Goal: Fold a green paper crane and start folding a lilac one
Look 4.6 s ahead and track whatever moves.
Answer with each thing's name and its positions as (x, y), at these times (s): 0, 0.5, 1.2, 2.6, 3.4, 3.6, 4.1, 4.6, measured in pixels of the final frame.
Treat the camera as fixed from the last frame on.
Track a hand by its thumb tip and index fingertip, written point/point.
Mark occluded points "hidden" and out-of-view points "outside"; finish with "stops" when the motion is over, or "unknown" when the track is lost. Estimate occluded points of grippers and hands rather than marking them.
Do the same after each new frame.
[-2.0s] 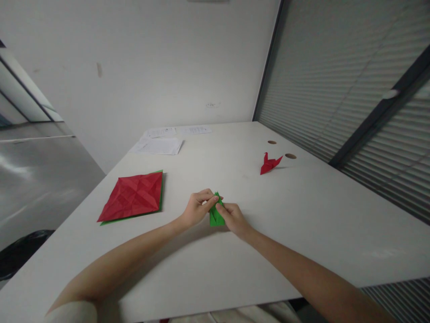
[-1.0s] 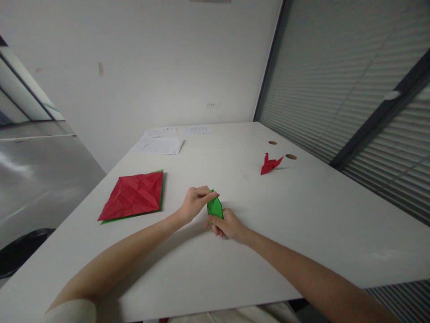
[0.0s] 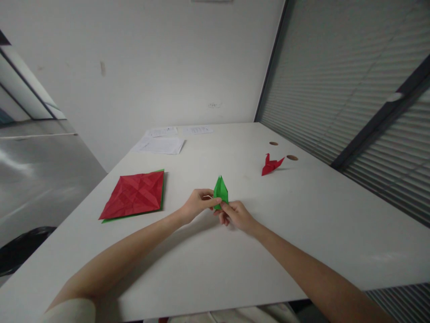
green paper crane: (220, 193) (220, 191) (220, 187) (220, 211) (211, 223) stops
left hand: (222, 197)/(221, 200) (221, 199)/(215, 206) (221, 200)/(220, 191) (221, 199)/(221, 197) (224, 206)/(222, 212) (222, 203)/(223, 208) (222, 205)/(223, 209) (223, 202)/(223, 204)
right hand: (220, 203)/(215, 218) (221, 201)/(221, 216) (225, 198)/(224, 186) (225, 198)/(223, 198) (224, 201)/(224, 196) (224, 200)/(225, 196) (224, 201)/(224, 203) (223, 201)/(219, 201)

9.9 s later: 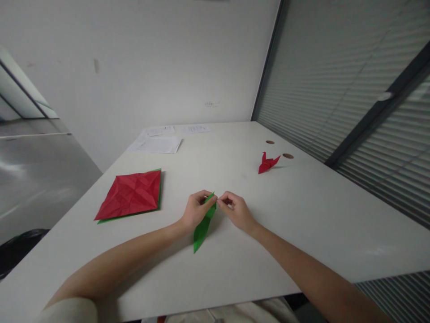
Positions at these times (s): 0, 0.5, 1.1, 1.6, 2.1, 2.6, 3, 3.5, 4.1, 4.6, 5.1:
green paper crane: (204, 223) (208, 221) (206, 223) (207, 221) (212, 213) (217, 205) (218, 197) (219, 192) (219, 195) (214, 189) (215, 192)
left hand: (218, 197)/(216, 201) (222, 203)/(221, 197) (222, 204)/(218, 205) (224, 207)/(218, 207) (216, 194)/(216, 194) (209, 189)/(221, 201) (217, 202)/(218, 195) (218, 205)/(212, 187) (218, 205)/(217, 205) (212, 198)/(211, 202) (213, 199)/(211, 203)
right hand: (218, 201)/(219, 205) (221, 198)/(222, 201) (220, 199)/(221, 201) (221, 196)/(223, 199) (225, 191)/(226, 194) (232, 186)/(231, 188) (232, 184)/(230, 181) (223, 192)/(222, 194) (221, 194)/(222, 197) (220, 203)/(219, 196) (222, 203)/(220, 201)

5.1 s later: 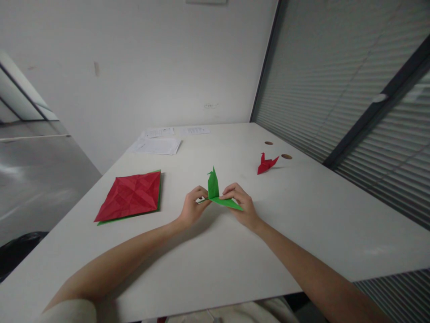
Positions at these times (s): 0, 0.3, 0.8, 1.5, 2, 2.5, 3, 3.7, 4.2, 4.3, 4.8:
green paper crane: (215, 191) (216, 191) (217, 190) (221, 191) (220, 195) (216, 194) (219, 192) (218, 197) (219, 198) stops
left hand: (213, 198)/(210, 202) (214, 198)/(211, 201) (212, 199)/(215, 199) (209, 189)/(210, 190) (215, 200)/(206, 179) (210, 199)/(210, 182) (209, 199)/(214, 190) (215, 199)/(212, 191) (216, 202)/(212, 193) (216, 203)/(213, 194) (219, 205)/(216, 200)
right hand: (222, 203)/(219, 200) (223, 201)/(221, 199) (221, 201)/(218, 199) (222, 196)/(232, 184) (220, 196)/(224, 187) (224, 190)/(224, 190) (228, 194)/(226, 188) (224, 192)/(226, 193) (226, 190)/(229, 190) (227, 189)/(229, 185) (228, 187)/(230, 183)

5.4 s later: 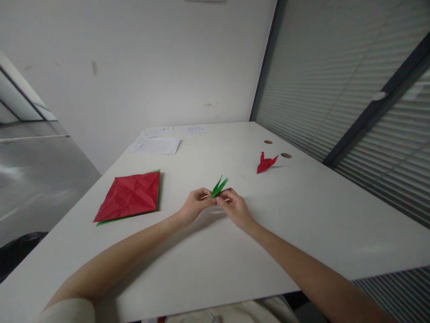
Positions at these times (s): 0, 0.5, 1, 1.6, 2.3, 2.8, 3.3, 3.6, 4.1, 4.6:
left hand: (218, 200)/(212, 199) (219, 204)/(217, 201) (219, 203)/(218, 198) (213, 200)/(216, 196) (216, 199)/(213, 193) (215, 196)/(216, 195) (219, 201)/(217, 195) (220, 205)/(218, 195) (217, 202)/(213, 188) (218, 200)/(214, 186)
right hand: (217, 198)/(216, 199) (216, 198)/(219, 197) (218, 196)/(220, 196) (219, 197)/(220, 198) (219, 197)/(223, 184) (218, 198)/(220, 192) (219, 199)/(221, 189) (221, 197)/(223, 191) (218, 199)/(220, 196) (220, 198)/(223, 185)

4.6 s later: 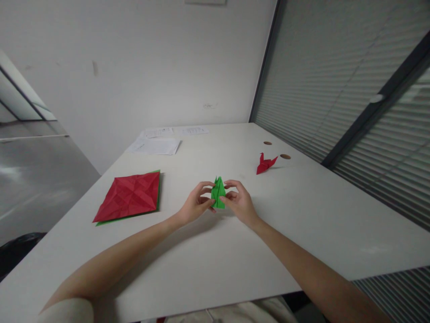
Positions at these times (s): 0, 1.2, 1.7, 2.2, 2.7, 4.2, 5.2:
left hand: (218, 201)/(214, 186) (217, 202)/(216, 192) (217, 204)/(217, 195) (216, 202)/(217, 191) (218, 201)/(217, 197) (218, 199)/(217, 194) (216, 198)/(212, 183)
right hand: (220, 198)/(223, 185) (218, 201)/(219, 196) (221, 201)/(218, 199) (221, 201)/(218, 202) (218, 200)/(219, 196) stops

